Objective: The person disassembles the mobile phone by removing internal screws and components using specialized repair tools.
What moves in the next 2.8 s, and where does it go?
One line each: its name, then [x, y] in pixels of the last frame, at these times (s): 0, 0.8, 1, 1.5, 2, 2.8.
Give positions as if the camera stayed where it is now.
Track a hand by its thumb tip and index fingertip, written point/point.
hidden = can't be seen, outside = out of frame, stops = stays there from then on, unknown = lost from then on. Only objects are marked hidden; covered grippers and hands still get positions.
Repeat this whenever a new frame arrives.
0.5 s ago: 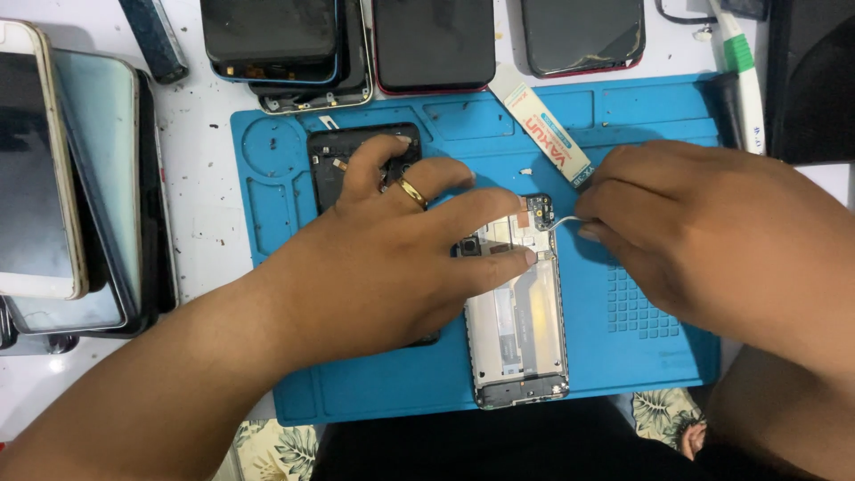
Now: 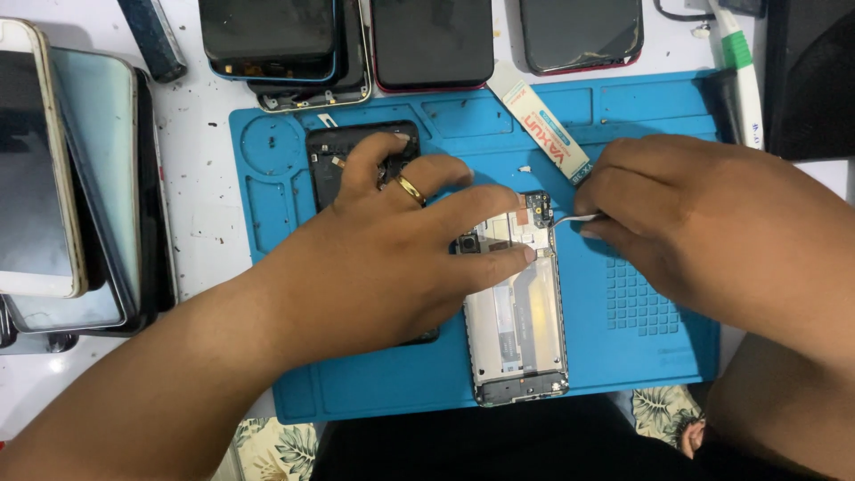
curved metal tweezers: [583, 218] [571, 235] [567, 244] [557, 222] [566, 237] [595, 196]
left hand: [483, 279]/[517, 263] [479, 272]/[513, 260] [476, 270]/[513, 260] [472, 273]/[513, 260] [477, 278]/[512, 258] [471, 283]/[469, 221]
right hand: [591, 227]/[598, 216] [579, 235]/[549, 207] [574, 231]/[553, 219] [568, 234]/[572, 224] [574, 253]/[571, 248] [605, 223]/[588, 181]

